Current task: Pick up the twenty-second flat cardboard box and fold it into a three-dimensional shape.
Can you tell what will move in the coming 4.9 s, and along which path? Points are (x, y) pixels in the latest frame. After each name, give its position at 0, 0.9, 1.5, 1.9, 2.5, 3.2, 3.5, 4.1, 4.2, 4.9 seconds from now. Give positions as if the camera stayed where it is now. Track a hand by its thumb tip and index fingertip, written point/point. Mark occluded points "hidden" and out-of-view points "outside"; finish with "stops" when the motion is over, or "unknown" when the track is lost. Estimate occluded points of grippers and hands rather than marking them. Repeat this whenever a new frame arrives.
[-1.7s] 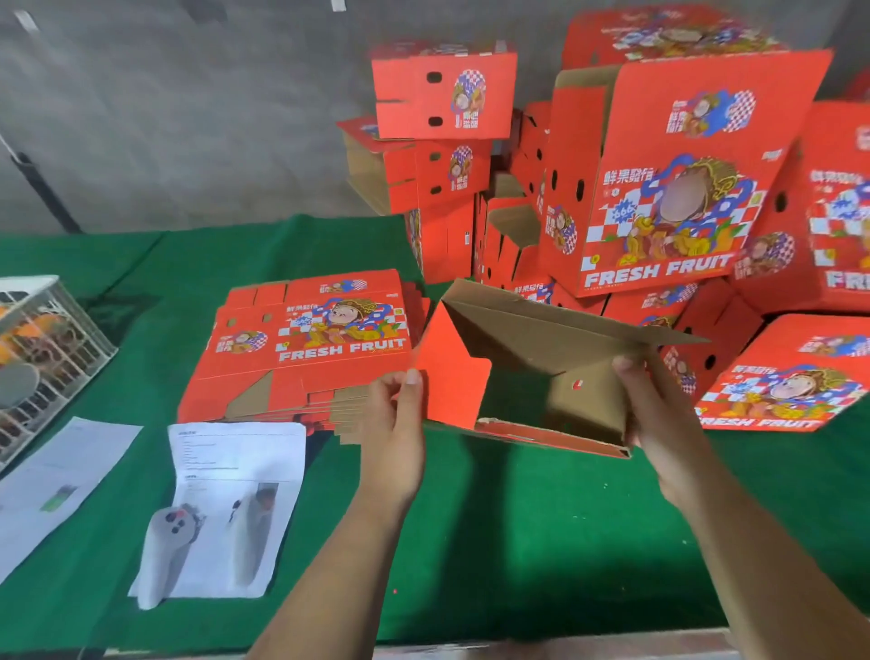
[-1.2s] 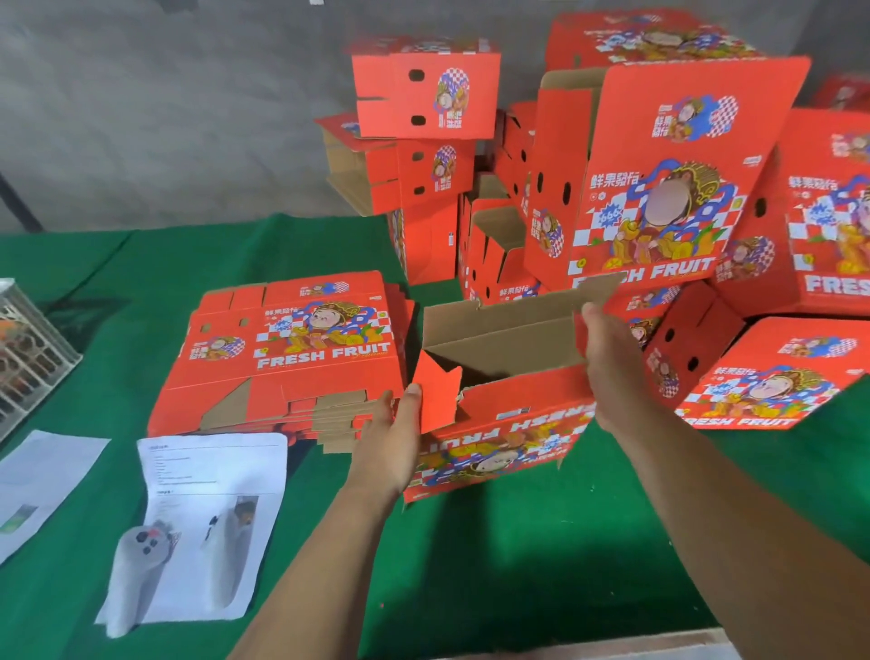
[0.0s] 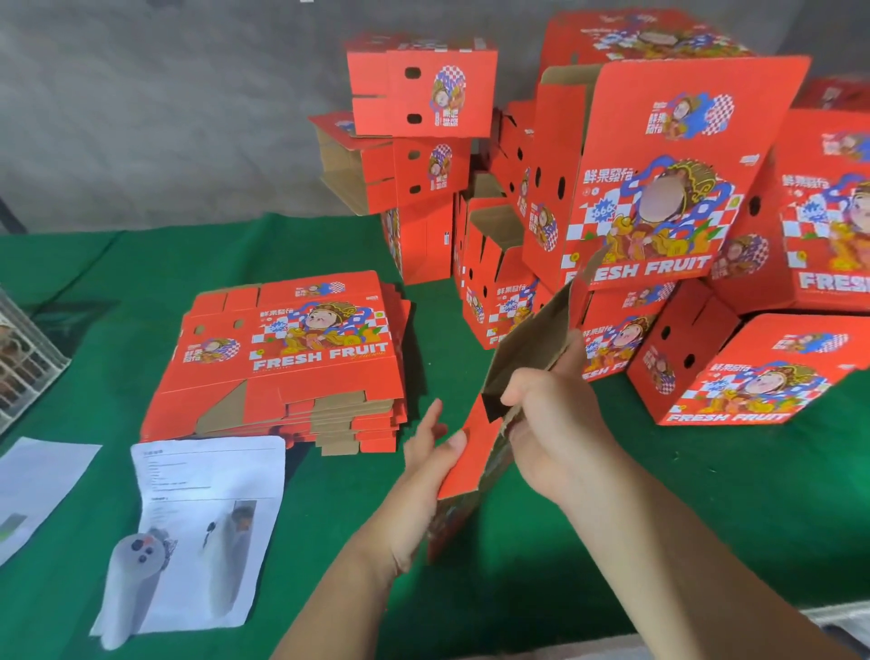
red Fresh Fruit cardboard box: (506, 401) (503, 434) (522, 374) (541, 403) (503, 416) (510, 413) (509, 415) (494, 399) (499, 404) (499, 415)
left hand: (477, 437)/(449, 404) (468, 406)/(414, 367) (410, 377)/(386, 338) (438, 388)/(441, 376) (451, 388)/(424, 363) (407, 404)/(427, 374) (449, 408)/(441, 368) (445, 356)/(425, 301) (451, 347)/(423, 297) (464, 378)/(435, 333)
right hand: (510, 403)/(539, 329) (514, 384)/(481, 358) (604, 323)/(577, 317) (560, 325)/(531, 318) (510, 335)/(504, 309) (572, 403)/(574, 361) (557, 402)/(578, 333) (576, 404)/(580, 381) (581, 392)/(581, 398) (529, 382)/(581, 333)

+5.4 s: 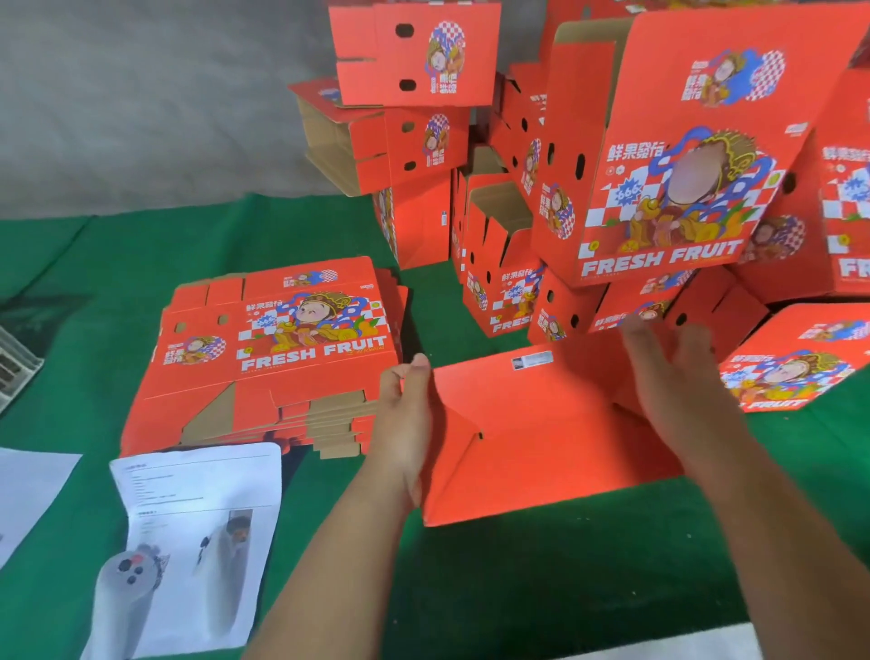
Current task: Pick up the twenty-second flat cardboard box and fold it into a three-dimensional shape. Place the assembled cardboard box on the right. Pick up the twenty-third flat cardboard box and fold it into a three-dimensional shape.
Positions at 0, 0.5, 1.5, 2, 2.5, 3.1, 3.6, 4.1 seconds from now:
red Fresh Fruit cardboard box: (544, 422) (496, 373) (527, 362) (635, 356) (807, 429) (813, 397) stops
red Fresh Fruit cardboard box: (265, 343) (265, 343) (265, 343) (265, 343) (265, 343) (265, 343) (270, 346) (323, 387)
left hand: (427, 356)/(432, 378) (366, 343)/(387, 329) (454, 422)/(433, 370) (555, 391)/(552, 355) (677, 492)/(674, 430) (536, 432)/(542, 421) (375, 440)/(354, 383) (334, 453)/(334, 424)
right hand: (630, 314)/(646, 340) (616, 349)/(635, 328) (610, 418)/(605, 384) (679, 398)/(694, 406) (749, 462)/(812, 484) (640, 455)/(646, 452) (500, 412)/(500, 403) (441, 413)/(470, 396)

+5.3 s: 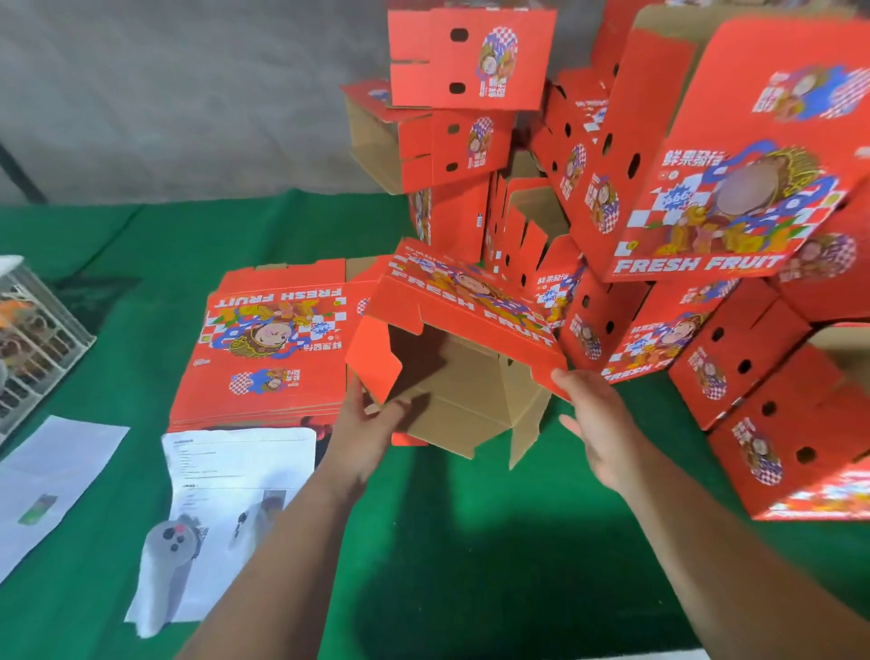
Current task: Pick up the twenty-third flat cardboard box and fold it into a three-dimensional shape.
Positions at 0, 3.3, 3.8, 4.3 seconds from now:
red Fresh Fruit cardboard box: (459, 347) hidden (437, 308) (438, 331)

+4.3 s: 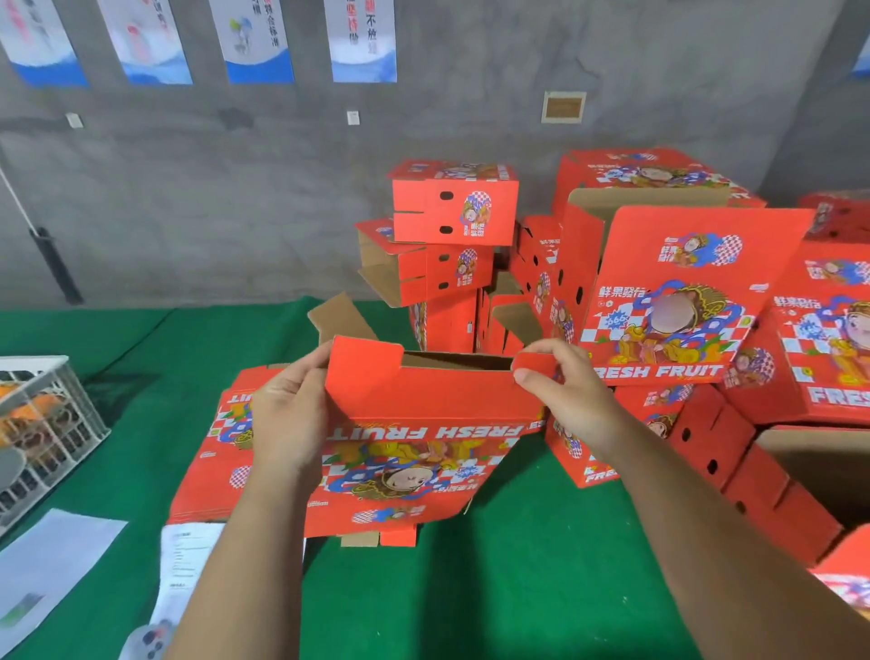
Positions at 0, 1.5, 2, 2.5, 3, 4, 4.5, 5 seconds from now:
red Fresh Fruit cardboard box: (421, 429) (503, 440) (557, 493) (553, 499) (543, 496) (542, 546) (549, 522) (551, 532)
left hand: (329, 366)/(340, 344) (406, 418)/(429, 403) (476, 439)/(483, 399) (547, 436)/(524, 387) (541, 383)/(501, 396) (517, 494)/(492, 435) (478, 459)/(469, 459) (459, 451)/(509, 490)
right hand: (513, 371)/(514, 353) (588, 408)/(611, 320) (670, 427)/(719, 366) (658, 452)/(643, 411) (663, 464)/(645, 428) (581, 501)/(600, 432) (590, 508)/(621, 431) (638, 446)/(631, 435)

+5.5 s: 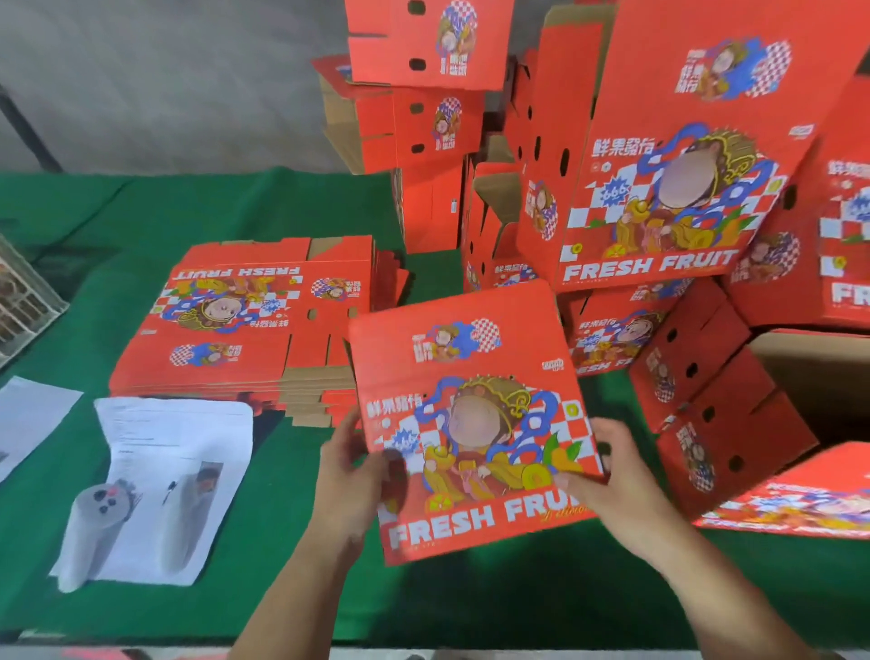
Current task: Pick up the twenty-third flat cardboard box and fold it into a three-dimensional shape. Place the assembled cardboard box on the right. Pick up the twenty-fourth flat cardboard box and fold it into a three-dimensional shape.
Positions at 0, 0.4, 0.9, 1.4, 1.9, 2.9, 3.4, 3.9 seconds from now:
red Fresh Fruit cardboard box: (476, 422) (564, 416) (610, 430) (657, 421) (634, 426) stops
red Fresh Fruit cardboard box: (252, 317) (252, 317) (252, 317) (252, 317) (252, 317) (279, 314) (335, 319) (373, 276)
left hand: (391, 454)/(383, 405) (437, 459)/(450, 399) (522, 452)/(517, 406) (557, 444)/(563, 386) (424, 448)/(438, 434) (315, 371)/(317, 346) (221, 324)/(209, 324) (233, 265)/(253, 284)
right hand: (562, 484)/(578, 437) (601, 496)/(665, 451) (668, 470)/(743, 448) (568, 499)/(670, 478) (447, 467)/(445, 438) (362, 325)/(402, 324) (405, 365)/(412, 351) (415, 311)/(402, 320)

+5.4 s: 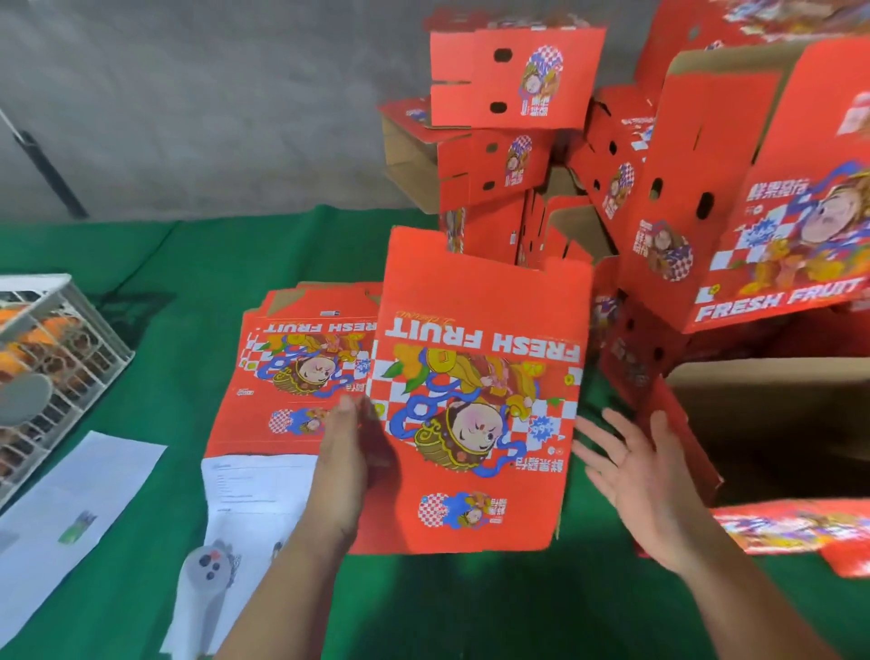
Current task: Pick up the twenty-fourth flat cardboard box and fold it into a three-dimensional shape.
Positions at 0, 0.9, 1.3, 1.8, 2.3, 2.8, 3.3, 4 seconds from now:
red Fresh Fruit cardboard box: (473, 401) (479, 464) (479, 447) (485, 443) (523, 432) (490, 433) (484, 438) (488, 450)
left hand: (340, 393)/(379, 408) (340, 485)/(343, 394) (372, 478)/(367, 413) (384, 445)/(393, 423) (422, 413)/(432, 424) (393, 396)/(379, 370) (422, 401)/(432, 391) (416, 353)/(421, 356)
right hand: (643, 414)/(596, 407) (546, 477)/(605, 396) (555, 476)/(593, 398) (579, 447)/(584, 408) (642, 396)/(624, 415) (592, 390)/(613, 378) (574, 406)/(566, 384) (566, 364)/(557, 342)

